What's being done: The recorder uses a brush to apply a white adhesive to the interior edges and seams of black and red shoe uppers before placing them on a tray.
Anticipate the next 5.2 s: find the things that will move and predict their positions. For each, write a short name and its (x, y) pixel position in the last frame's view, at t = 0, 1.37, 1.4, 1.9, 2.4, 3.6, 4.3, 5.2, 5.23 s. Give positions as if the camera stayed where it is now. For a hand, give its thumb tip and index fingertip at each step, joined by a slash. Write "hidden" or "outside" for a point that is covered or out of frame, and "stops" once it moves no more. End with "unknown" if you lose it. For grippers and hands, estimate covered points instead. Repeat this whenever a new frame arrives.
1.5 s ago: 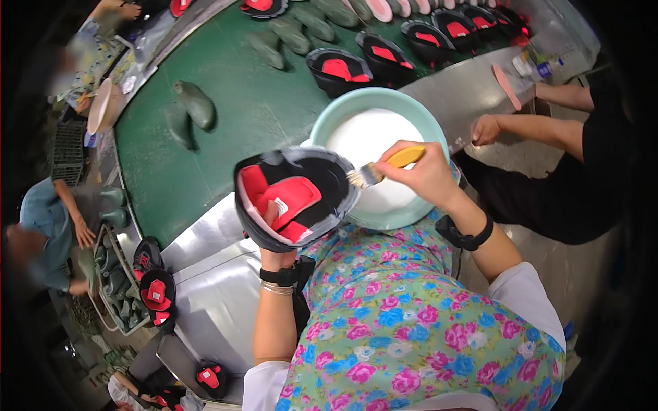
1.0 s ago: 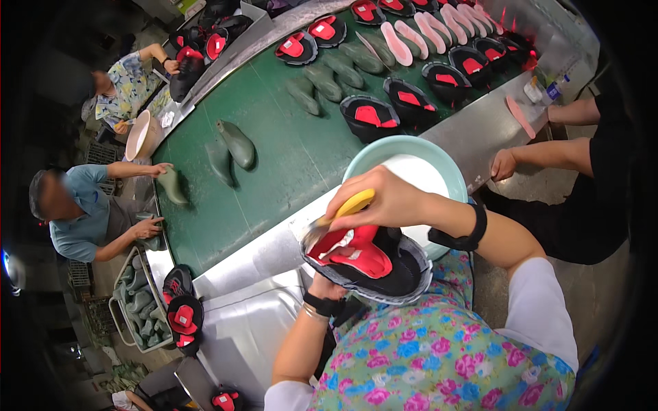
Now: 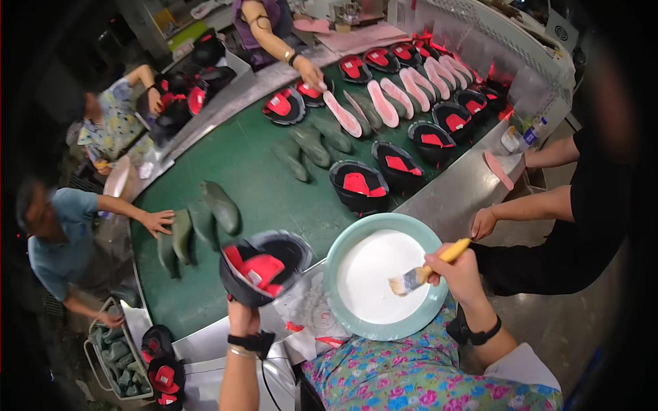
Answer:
yellow-handled brush: (429, 267) (435, 246) (439, 252) (447, 310) (457, 304) (464, 313) (461, 290) (348, 352) (349, 352)
black and red shoe upper: (264, 267) (344, 186) stops
black and red shoe upper: hidden hidden hidden hidden hidden hidden outside (274, 296) (280, 294)
left hand: (251, 281)/(245, 267) outside outside outside outside (278, 393)/(267, 373) outside (258, 335)/(234, 326) (262, 337)/(242, 325)
right hand: (428, 258)/(430, 263) (435, 230)/(422, 217) (432, 233)/(418, 218) (436, 293)/(426, 287) (447, 289)/(437, 287) (455, 305)/(450, 300) (443, 275)/(433, 275) (325, 368)/(296, 349) (330, 365)/(305, 349)

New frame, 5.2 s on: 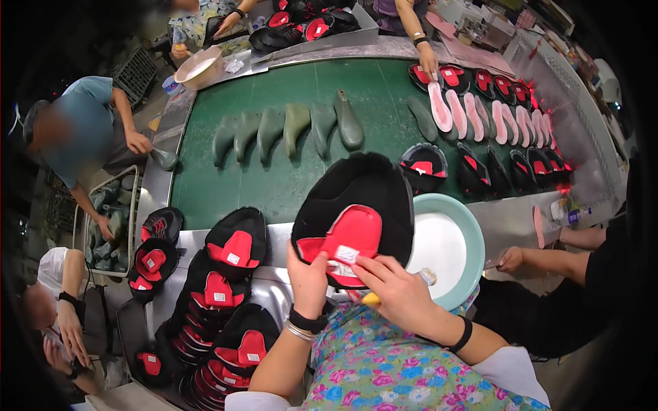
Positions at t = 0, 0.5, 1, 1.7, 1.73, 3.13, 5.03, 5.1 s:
yellow-handled brush: (397, 289) (378, 334) (449, 271) (451, 258) (451, 258) (457, 248) (448, 271) (451, 273)
black and red shoe upper: (353, 221) (327, 269) (338, 364) (362, 293) (367, 292) (343, 284) (321, 168) (325, 172)
left hand: (320, 250)/(305, 233) (315, 303)/(298, 276) (329, 356)/(334, 339) (335, 304)/(337, 290) (342, 300)/(341, 285) (308, 262)/(314, 253) (314, 201)/(314, 199) (293, 194)/(294, 189)
right hand: (372, 297)/(365, 271) (363, 343)/(353, 322) (446, 271)/(449, 269) (450, 265)/(452, 257) (448, 265)/(450, 255) (450, 254)/(452, 247) (459, 261)/(455, 267) (467, 262)/(460, 270)

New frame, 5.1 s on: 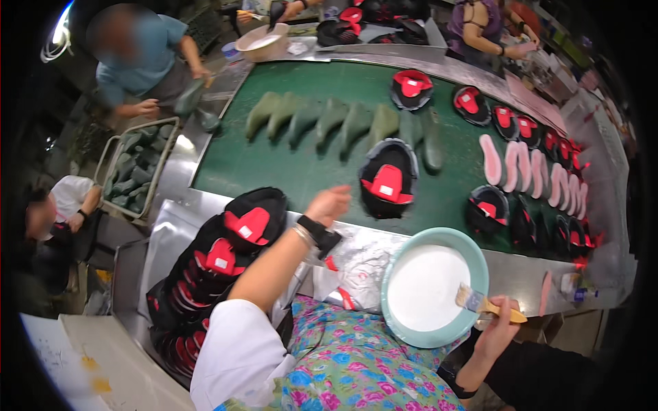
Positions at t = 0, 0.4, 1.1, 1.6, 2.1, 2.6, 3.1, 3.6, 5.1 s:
yellow-handled brush: (489, 306) (481, 307) (393, 288) (345, 324) (441, 303) (426, 302) (400, 298) (378, 339) (309, 283)
black and red shoe upper: (254, 218) (267, 223) (344, 168) (335, 236) (309, 363) (324, 327) (344, 325) (322, 285) (288, 339)
left hand: (343, 196)/(342, 189) (231, 221)/(223, 216) (245, 222)/(234, 200) (286, 255)/(290, 228) (270, 355)/(276, 349) (289, 326)/(294, 306) (310, 310)/(314, 297) (296, 283)/(303, 273) (271, 317)/(288, 297)
right hand: (505, 299)/(498, 305) (470, 289)/(464, 287) (315, 294)/(306, 277) (328, 336)/(321, 319) (439, 303)/(443, 302) (423, 304)/(426, 301) (402, 306)/(409, 298) (375, 335)/(381, 338) (311, 295)/(313, 283)

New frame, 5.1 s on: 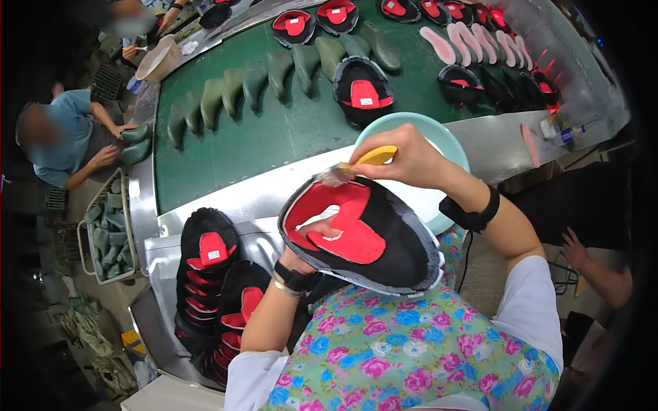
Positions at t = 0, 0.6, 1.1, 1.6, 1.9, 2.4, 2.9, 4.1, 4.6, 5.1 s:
yellow-handled brush: (356, 166) (426, 142) (426, 162) (419, 160) (403, 171) (314, 214) (304, 233) (349, 181) (334, 226) (335, 180)
black and red shoe upper: (361, 233) (267, 151) (309, 110) (304, 106) stops
black and red shoe upper: (209, 241) (209, 241) (209, 241) (215, 251) (204, 240) (239, 184) (234, 202) (307, 235) (274, 206) (266, 221)
left hand: (332, 231)/(338, 205) (247, 174)/(256, 162) (313, 145)/(317, 141) (198, 250)/(182, 247) (181, 237)/(173, 236) (185, 197)/(184, 186) (244, 244)/(231, 233) (282, 242)/(280, 223) (258, 224)/(256, 206) (245, 229)/(244, 210)
right hand: (362, 175)/(359, 165) (428, 126)/(426, 139) (429, 148)/(427, 157) (417, 137)/(409, 147) (383, 160)/(381, 160) (295, 227)/(278, 218) (299, 239)/(292, 223) (350, 190)/(354, 180) (329, 225)/(338, 225) (330, 187)/(335, 180)

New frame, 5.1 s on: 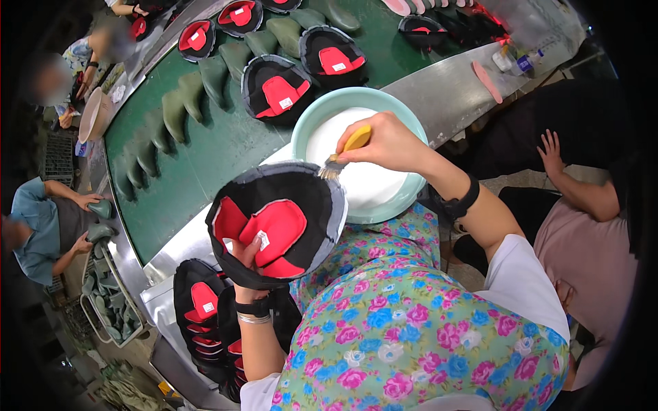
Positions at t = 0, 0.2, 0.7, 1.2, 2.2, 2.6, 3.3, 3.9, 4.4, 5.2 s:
yellow-handled brush: (345, 152) (302, 159) (254, 196) (277, 139) (346, 150) (334, 156) (335, 162) (327, 174) (289, 187) (239, 259)
black and red shoe upper: (277, 224) (283, 243) (316, 254) (259, 247) (233, 133) (224, 144) (255, 124) (231, 130) stops
black and red shoe upper: (199, 293) (199, 293) (199, 293) (199, 293) (199, 293) (199, 293) (199, 293) (199, 293) (197, 295) (187, 232)
left hand: (256, 240)/(247, 220) (255, 256)/(256, 239) (282, 250)/(285, 241) (238, 262)/(241, 258) (236, 159)/(235, 154) (221, 156)/(226, 162) (254, 150)/(242, 158) (171, 251)/(175, 253) (190, 313)/(183, 323) (165, 292)/(164, 270)
right hand: (343, 161)/(344, 152) (303, 172)/(299, 161) (258, 205)/(254, 191) (270, 140)/(282, 136) (344, 139)/(348, 144) (333, 147)/(334, 150) (334, 153)/(336, 157) (317, 156)/(317, 160) (273, 176)/(274, 183) (226, 275)/(208, 271)

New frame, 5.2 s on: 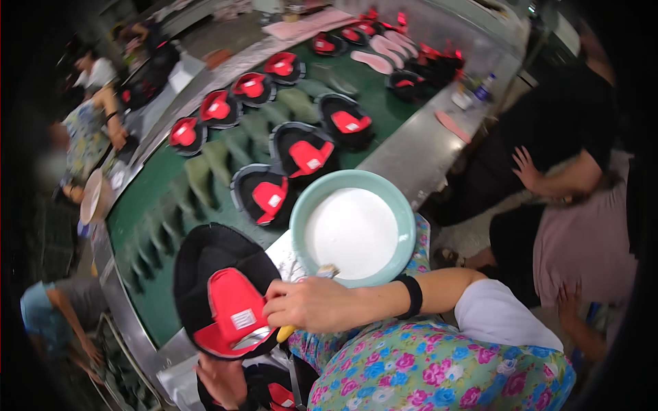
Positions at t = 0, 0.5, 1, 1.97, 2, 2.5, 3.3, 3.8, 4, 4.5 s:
yellow-handled brush: (306, 303) (310, 338) (318, 345) (357, 239) (355, 237) (342, 253) (302, 257) (300, 264) (324, 248) (319, 244)
black and red shoe upper: (226, 293) (250, 303) (265, 315) (292, 313) (294, 312) (299, 309) (280, 318) (314, 315) (270, 300) (239, 222)
left hand: (213, 351)/(208, 330) (294, 351)/(284, 340) (284, 354)/(270, 343) (279, 348)/(272, 336) (280, 339)/(271, 326) (278, 325)/(272, 311) (250, 323)/(256, 314) (269, 315)/(279, 303) (231, 316)/(233, 303) (234, 251)/(232, 242)
right hand: (292, 322)/(274, 319) (312, 342)/(289, 338) (316, 357)/(295, 349) (357, 243)/(357, 236) (355, 242)/(355, 234) (337, 253)/(344, 248) (302, 268)/(300, 259) (296, 264)/(307, 260) (316, 238)/(326, 243) (313, 232)/(320, 237)

